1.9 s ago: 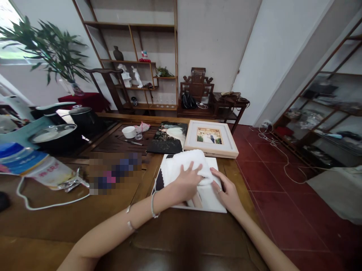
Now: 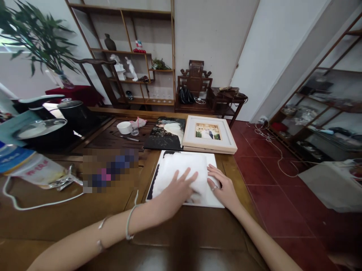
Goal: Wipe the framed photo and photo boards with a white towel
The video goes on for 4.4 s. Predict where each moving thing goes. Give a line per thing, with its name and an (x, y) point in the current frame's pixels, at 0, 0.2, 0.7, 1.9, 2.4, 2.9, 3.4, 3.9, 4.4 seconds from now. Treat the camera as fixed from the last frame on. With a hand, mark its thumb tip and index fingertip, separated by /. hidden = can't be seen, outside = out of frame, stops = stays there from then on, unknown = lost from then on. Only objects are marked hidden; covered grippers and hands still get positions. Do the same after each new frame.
white towel: (180, 175) (178, 195) (175, 165) (156, 201) (163, 158) (163, 189) (167, 169) (174, 172) (178, 198)
left hand: (180, 199)/(193, 194) (183, 223)/(193, 216) (171, 182)/(188, 179) (148, 223)/(167, 225) (161, 169)/(171, 174) (153, 204)/(169, 208) (171, 187)/(182, 186) (174, 193)/(191, 188) (196, 223)/(196, 219)

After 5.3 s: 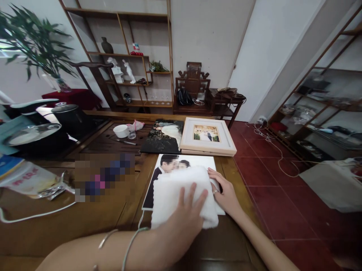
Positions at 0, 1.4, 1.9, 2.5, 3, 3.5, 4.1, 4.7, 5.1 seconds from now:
white towel: (184, 196) (198, 165) (180, 173) (177, 167) (170, 197) (173, 175) (171, 190) (166, 170) (158, 202)
left hand: (199, 227)/(203, 219) (199, 178)/(208, 184) (186, 192)/(193, 188) (183, 186)/(195, 180) (169, 231)/(186, 219) (174, 199)/(193, 192) (166, 217)/(185, 216) (169, 186)/(180, 183) (157, 223)/(168, 231)

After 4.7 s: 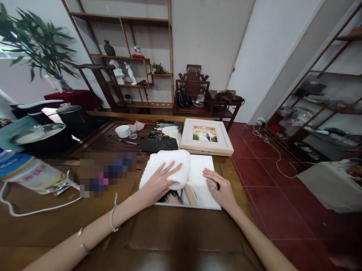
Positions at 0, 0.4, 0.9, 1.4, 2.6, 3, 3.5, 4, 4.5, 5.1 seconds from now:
white towel: (166, 169) (159, 198) (160, 162) (151, 202) (167, 164) (170, 184) (177, 164) (179, 198) (179, 169) (186, 194)
left hand: (169, 184)/(180, 181) (158, 217)/(168, 225) (162, 175)/(172, 175) (149, 228)/(164, 228) (171, 176)/(180, 177) (170, 202)/(184, 203) (182, 178)/(192, 177) (180, 228)/(192, 222) (185, 187)/(197, 183) (193, 221)/(204, 223)
right hand: (208, 180)/(202, 175) (208, 180)/(202, 176) (208, 180)/(202, 176) (208, 180)/(202, 175) (208, 180)/(201, 175) (208, 180)/(201, 175) (209, 180)/(202, 175) (208, 180)/(202, 175) (209, 179)/(205, 171) (213, 176)/(209, 167)

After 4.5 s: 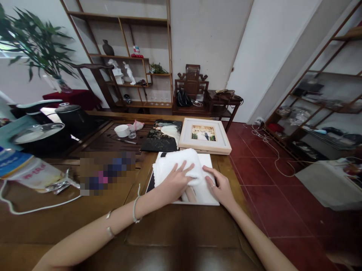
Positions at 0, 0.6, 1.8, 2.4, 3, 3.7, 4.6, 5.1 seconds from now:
white towel: (178, 168) (184, 192) (172, 175) (169, 161) (166, 203) (159, 198) (174, 186) (178, 171)
left hand: (184, 185)/(195, 182) (191, 218)/(202, 220) (167, 187)/(187, 192) (168, 175)/(186, 173) (162, 221)/(179, 227) (152, 220)/(166, 225) (165, 212)/(186, 209) (186, 193)/(195, 189)
right hand: (207, 177)/(203, 169) (211, 175)/(207, 165) (204, 179)/(199, 177) stops

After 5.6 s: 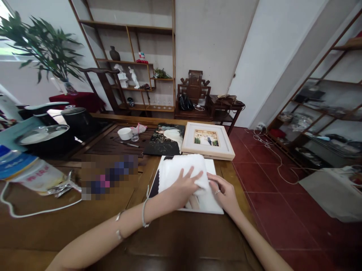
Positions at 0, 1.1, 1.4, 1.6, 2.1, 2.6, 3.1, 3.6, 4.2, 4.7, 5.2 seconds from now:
white towel: (182, 173) (198, 167) (177, 166) (163, 165) (156, 173) (150, 166) (142, 166) (143, 165) (155, 171) (162, 191) (158, 188)
white wedding photo board: (186, 184) (186, 184) (186, 184) (186, 184) (186, 184) (184, 185) (188, 188) (197, 192) (234, 188) (203, 196) (192, 193)
left hand: (187, 193)/(200, 191) (201, 179)/(211, 185) (173, 181)/(188, 183) (158, 182)/(173, 185) (149, 188)/(153, 195) (150, 175)/(151, 176) (145, 171)/(145, 169) (147, 171)/(147, 174) (152, 194)/(157, 177) (178, 237)/(175, 217) (168, 222)/(170, 213)
right hand: (210, 182)/(206, 178) (210, 183)/(206, 181) (209, 183)/(205, 183) (209, 183)/(205, 183) (202, 190)/(201, 180) (167, 215)/(168, 186) (172, 208)/(169, 195) (187, 206)/(179, 195) (242, 192)/(248, 183) (213, 203)/(224, 198) (226, 202)/(222, 203)

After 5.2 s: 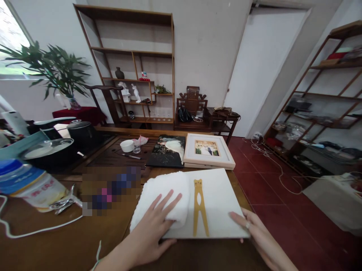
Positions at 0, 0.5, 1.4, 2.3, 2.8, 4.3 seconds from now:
white towel: (162, 199) (157, 193) (172, 172) (169, 180) (175, 223) (182, 184)
white wedding photo board: (197, 203) (191, 199) stops
left hand: (174, 237)/(175, 227) (174, 215)/(169, 220) (171, 187)/(179, 185) (172, 196)/(182, 191) (185, 254)/(193, 245) (187, 201)/(197, 197)
right hand: (231, 212)/(226, 213) (217, 206)/(227, 218) (205, 193)/(204, 184) (205, 196)/(203, 183) (205, 195)/(203, 182) (210, 189)/(204, 182)

